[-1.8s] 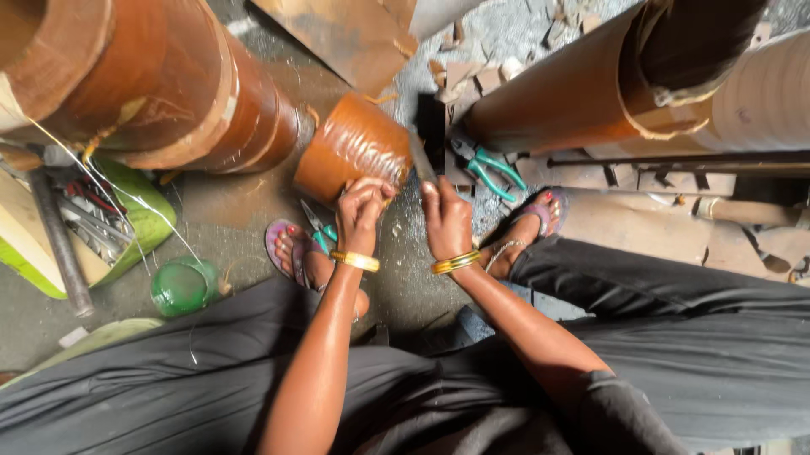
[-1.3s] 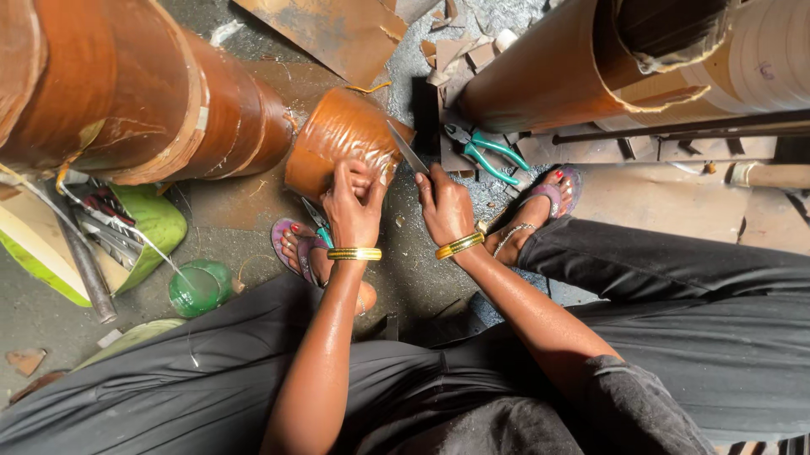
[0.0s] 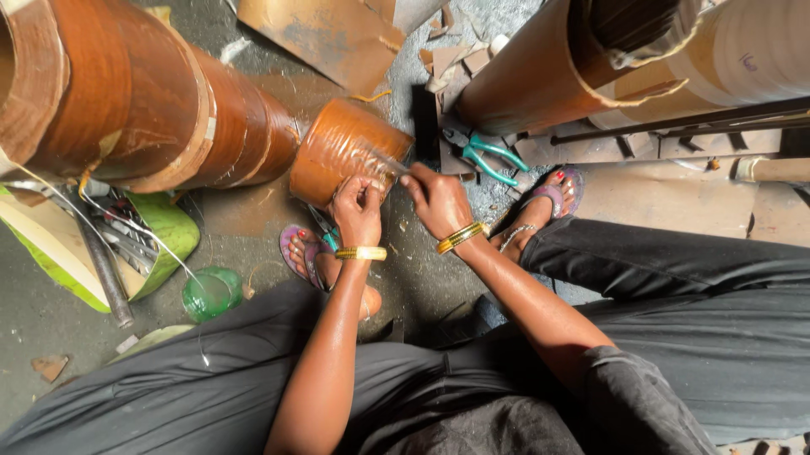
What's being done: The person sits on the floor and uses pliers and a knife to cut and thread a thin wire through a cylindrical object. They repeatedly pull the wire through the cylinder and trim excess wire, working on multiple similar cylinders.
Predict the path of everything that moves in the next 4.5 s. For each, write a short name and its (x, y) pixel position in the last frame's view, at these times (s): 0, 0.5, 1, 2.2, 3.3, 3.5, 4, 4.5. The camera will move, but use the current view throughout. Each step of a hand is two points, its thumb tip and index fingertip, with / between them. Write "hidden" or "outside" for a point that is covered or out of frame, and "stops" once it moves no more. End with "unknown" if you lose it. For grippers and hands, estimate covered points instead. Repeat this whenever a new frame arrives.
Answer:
short brown paper-wrapped coil cylinder: (349, 154) (348, 155) (349, 155) (350, 177) (341, 136) stops
steel knife with dark handle: (392, 164) (420, 143) (420, 143) (412, 151) (474, 154) stops
teal-handled cutting pliers: (482, 154) (482, 154) (482, 154) (482, 154) (476, 148) (476, 145) (482, 147) (386, 226)
left hand: (374, 182)/(374, 188) (378, 183)/(380, 166) (372, 171)/(377, 163) (345, 166)/(331, 150) (371, 185)/(376, 193) (362, 200)/(367, 198) (360, 205)/(362, 210) (350, 210)/(357, 217)
right hand: (408, 179)/(414, 173) (386, 179)/(396, 154) (387, 179)/(399, 156) (393, 175)/(399, 167) (471, 165)/(499, 135) (488, 161)/(496, 129) (476, 152)/(491, 136) (381, 242)/(390, 242)

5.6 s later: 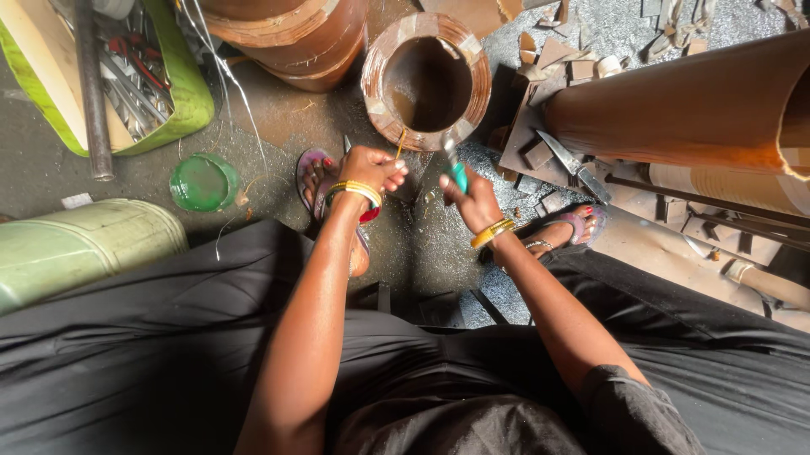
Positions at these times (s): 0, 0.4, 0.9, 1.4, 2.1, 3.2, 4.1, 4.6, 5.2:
short brown paper-wrapped coil cylinder: (425, 82) (425, 82) (425, 82) (425, 82) (425, 85) (415, 96) (428, 100) stops
teal-handled cutting pliers: (458, 172) (453, 133) (457, 144) (449, 137) (591, 173) (598, 177) stops
left hand: (411, 155)/(411, 163) (424, 204)/(422, 210) (411, 153)/(407, 153) (414, 151)/(418, 163) (438, 117)/(428, 136) (375, 105)/(358, 61) (449, 141)/(448, 142) (449, 139)/(448, 139) (448, 134)/(443, 137)
right hand: (434, 178)/(440, 180) (434, 142)/(456, 131) (441, 149)/(458, 141) (441, 143)/(456, 131) (571, 187)/(601, 147) (485, 150)/(495, 129) (461, 148)/(484, 118) stops

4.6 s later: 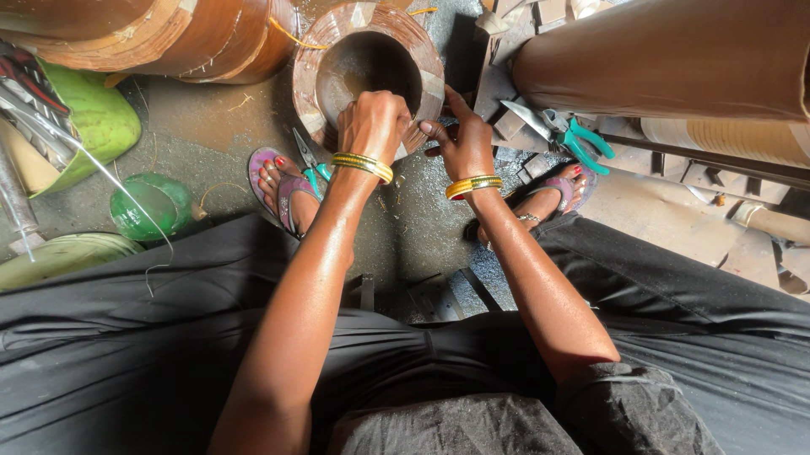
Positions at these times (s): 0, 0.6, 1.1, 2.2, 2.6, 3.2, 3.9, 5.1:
short brown paper-wrapped coil cylinder: (368, 78) (367, 80) (366, 80) (365, 87) (347, 84) (346, 88) (347, 89) (352, 77)
left hand: (405, 116)/(404, 117) (404, 111)/(399, 114) (415, 123)/(402, 117) (384, 156)/(393, 131) (382, 129)/(386, 109) (400, 108)/(394, 108) (395, 107)/(391, 104) (402, 109)/(400, 108)
right hand: (421, 126)/(443, 85) (419, 126)/(444, 85) (420, 126)/(441, 85) (427, 93)/(446, 55) (403, 130)/(422, 75) (406, 134)/(422, 78) (406, 133)/(424, 77) (417, 131)/(433, 73)

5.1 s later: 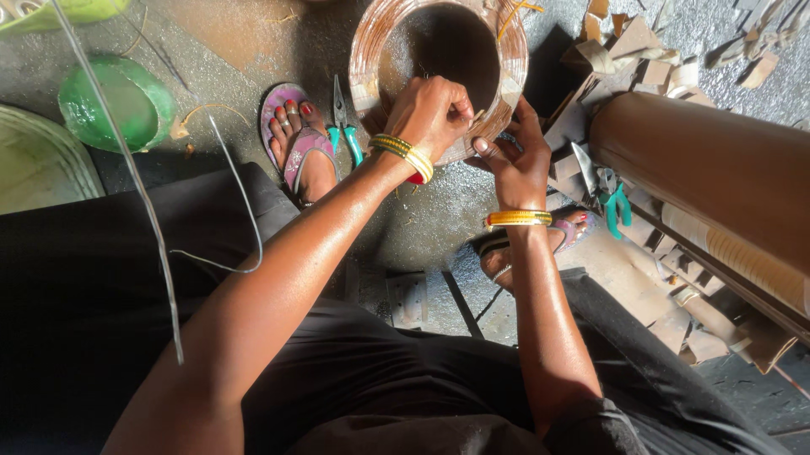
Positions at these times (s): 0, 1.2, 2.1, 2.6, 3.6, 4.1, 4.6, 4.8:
short brown paper-wrapped coil cylinder: (438, 66) (437, 65) (433, 66) (428, 70) (414, 60) stops
left hand: (467, 116)/(467, 115) (474, 117)/(471, 114) (478, 121)/(472, 120) (473, 116)/(470, 109) (460, 117)/(456, 119) (453, 123)/(458, 119) (454, 124)/(450, 111) (453, 124)/(451, 114)
right hand: (475, 146)/(512, 92) (474, 146)/(508, 92) (475, 150)/(505, 92) (475, 151)/(506, 91) (455, 143)/(494, 91) stops

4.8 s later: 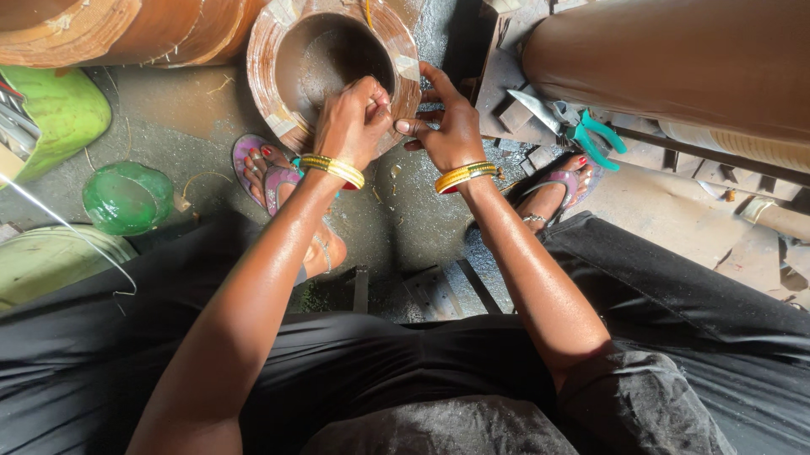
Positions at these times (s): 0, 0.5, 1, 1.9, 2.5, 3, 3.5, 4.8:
teal-handled cutting pliers: (591, 133) (591, 133) (591, 133) (591, 133) (572, 120) (578, 122) (401, 102) (514, 125)
thin wire strand: hidden hidden hidden (400, 147) (419, 128) (419, 128) hidden hidden
left hand: (387, 108)/(382, 100) (392, 124)/(382, 120) (404, 128)/(394, 128) (384, 140)/(403, 142) (346, 24)/(373, 4) (349, 16)/(357, 6) (359, 28)/(357, 20) (366, 4)/outside
right hand: (399, 128)/(419, 64) (401, 126)/(421, 62) (403, 119)/(425, 60) (423, 120)/(440, 83) (555, 140)/(585, 100) (558, 119)/(576, 111) (396, 105)/(384, 99) (499, 129)/(529, 120)

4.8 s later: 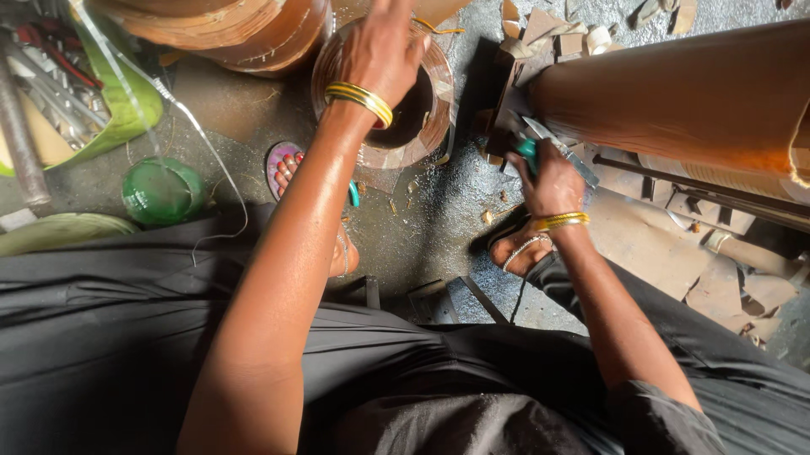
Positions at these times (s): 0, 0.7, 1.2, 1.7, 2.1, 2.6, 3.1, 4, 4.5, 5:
teal-handled cutting pliers: (526, 149) (585, 159) stops
thin wire strand: hidden hidden (465, 98) (498, 91) (446, 139) (512, 87) (495, 95) (493, 105) (488, 90) (484, 92)
left hand: (417, 40)/(411, 12) (406, 150)/(397, 141) (406, 178)/(386, 145) (408, 183)/(389, 143) (395, 179)/(390, 144) (395, 138)/(401, 138) (368, 133)/(366, 140) (372, 149)/(372, 144) (374, 160)/(376, 153) (373, 156)/(379, 152)
right hand: (510, 154)/(536, 149) (433, 178)/(441, 146) (459, 110)/(454, 126) (493, 120)/(479, 121) (457, 154)/(449, 164) (505, 97)/(492, 101) (494, 105)/(483, 108) (466, 127)/(458, 126) (480, 102)/(456, 112) (476, 104)/(455, 117)

